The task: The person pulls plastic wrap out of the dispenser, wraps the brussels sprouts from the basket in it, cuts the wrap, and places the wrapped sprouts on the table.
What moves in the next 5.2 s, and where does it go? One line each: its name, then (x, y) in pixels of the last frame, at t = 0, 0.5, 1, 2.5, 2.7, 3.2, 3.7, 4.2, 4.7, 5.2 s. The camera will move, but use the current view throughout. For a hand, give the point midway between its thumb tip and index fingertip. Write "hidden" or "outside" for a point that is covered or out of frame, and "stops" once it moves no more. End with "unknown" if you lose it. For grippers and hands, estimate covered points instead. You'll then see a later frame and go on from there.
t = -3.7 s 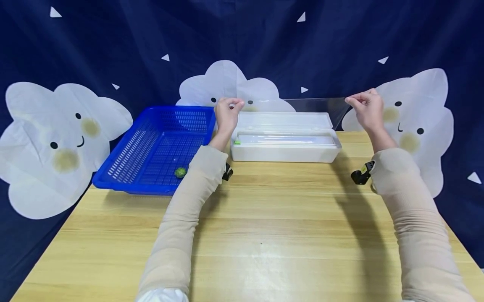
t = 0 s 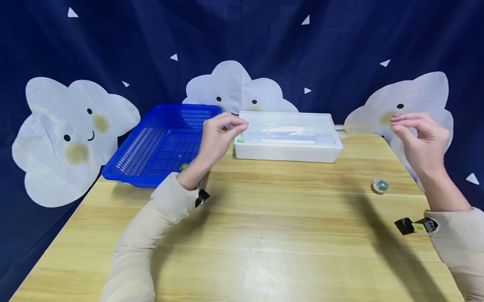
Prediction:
clear plastic wrap sheet: (312, 133) (304, 161) (296, 182) (290, 181) stops
left hand: (245, 124) (243, 171) (245, 204) (250, 197) (246, 200) (243, 196) (224, 171) (193, 156) (189, 156) (189, 161)
right hand: (393, 124) (383, 174) (362, 212) (335, 204) (338, 205) stops

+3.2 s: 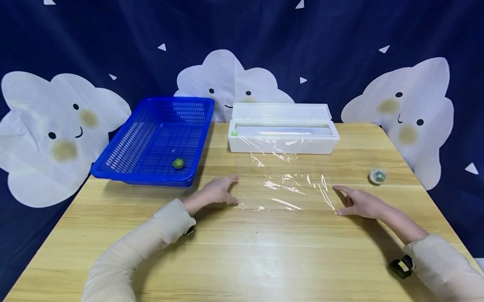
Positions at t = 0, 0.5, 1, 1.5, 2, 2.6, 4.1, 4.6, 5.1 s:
green brussels sprout: (178, 164) (178, 164) (178, 164) (178, 164) (178, 164) (178, 164) (172, 171) (176, 156) (190, 141)
left hand: (237, 191) (216, 168) (185, 153) (181, 152) (181, 157) (183, 162) (172, 173) (177, 156) (191, 139)

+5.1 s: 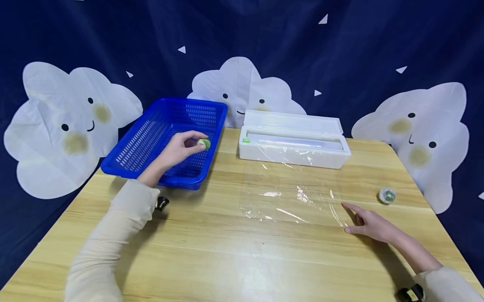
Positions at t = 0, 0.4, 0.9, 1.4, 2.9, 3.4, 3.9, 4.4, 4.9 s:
green brussels sprout: (204, 144) (229, 147) (255, 163) (271, 179) (290, 194) (288, 195) (285, 195) stops
left hand: (204, 142) (229, 146) (256, 163) (274, 181) (292, 198) (289, 198) (287, 199) (280, 195) (252, 203)

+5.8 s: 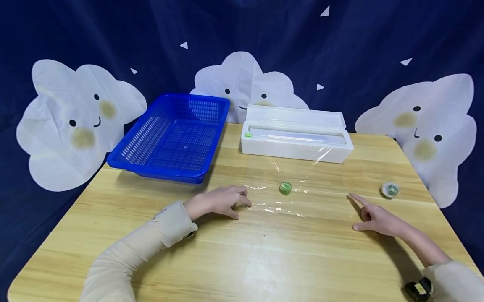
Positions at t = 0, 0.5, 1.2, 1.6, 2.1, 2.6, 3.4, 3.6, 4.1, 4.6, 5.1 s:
clear plastic wrap sheet: (296, 181) (297, 181) (297, 178) (296, 175) (295, 174) (295, 175) (297, 175) (297, 175) (298, 175) (299, 174) (298, 171)
left hand: (244, 215) (247, 211) (249, 196) (249, 184) (249, 176) (247, 181) (251, 179) (248, 183) (247, 185) (268, 182) (288, 190)
right hand: (350, 211) (347, 220) (345, 208) (345, 198) (342, 192) (341, 194) (347, 198) (346, 199) (351, 200) (349, 196) (311, 193)

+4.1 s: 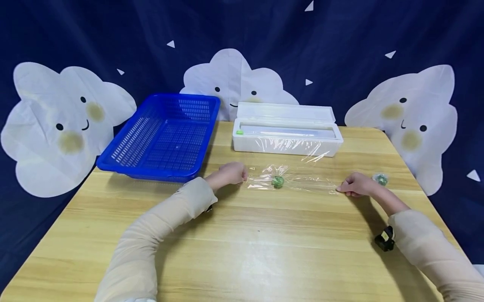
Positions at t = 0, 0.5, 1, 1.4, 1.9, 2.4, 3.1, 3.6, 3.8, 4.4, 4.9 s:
clear plastic wrap sheet: (290, 170) (291, 170) (290, 166) (289, 163) (289, 159) (287, 156) (286, 154) (284, 155) (281, 155) (280, 154) (276, 154)
green brussels sprout: (278, 182) (278, 182) (279, 181) (282, 178) (280, 174) (279, 170) (279, 165) (279, 162) (279, 162) (278, 158) (277, 156)
left hand: (240, 183) (260, 178) (280, 185) (280, 178) (278, 173) (271, 160) (275, 169) (273, 166) (271, 166) (273, 164) (264, 147)
right hand: (342, 193) (339, 189) (302, 187) (284, 181) (280, 178) (279, 175) (280, 165) (280, 161) (278, 163) (279, 157) (279, 157)

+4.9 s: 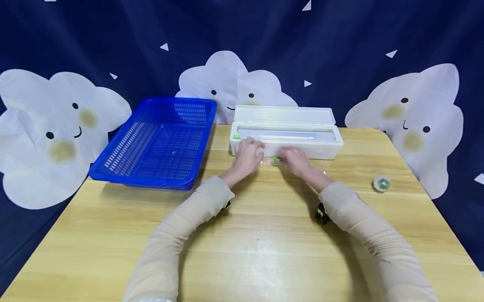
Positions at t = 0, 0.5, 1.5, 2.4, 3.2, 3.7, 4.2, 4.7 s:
green sliding cutter: (237, 136) (237, 136) (237, 136) (236, 137) (236, 137) (240, 137) (246, 138) (263, 138)
left hand: (263, 151) (243, 132) (241, 135) stops
right hand: (278, 161) (276, 156) (242, 137) (238, 137) (236, 137) (239, 137) (245, 137) (263, 137)

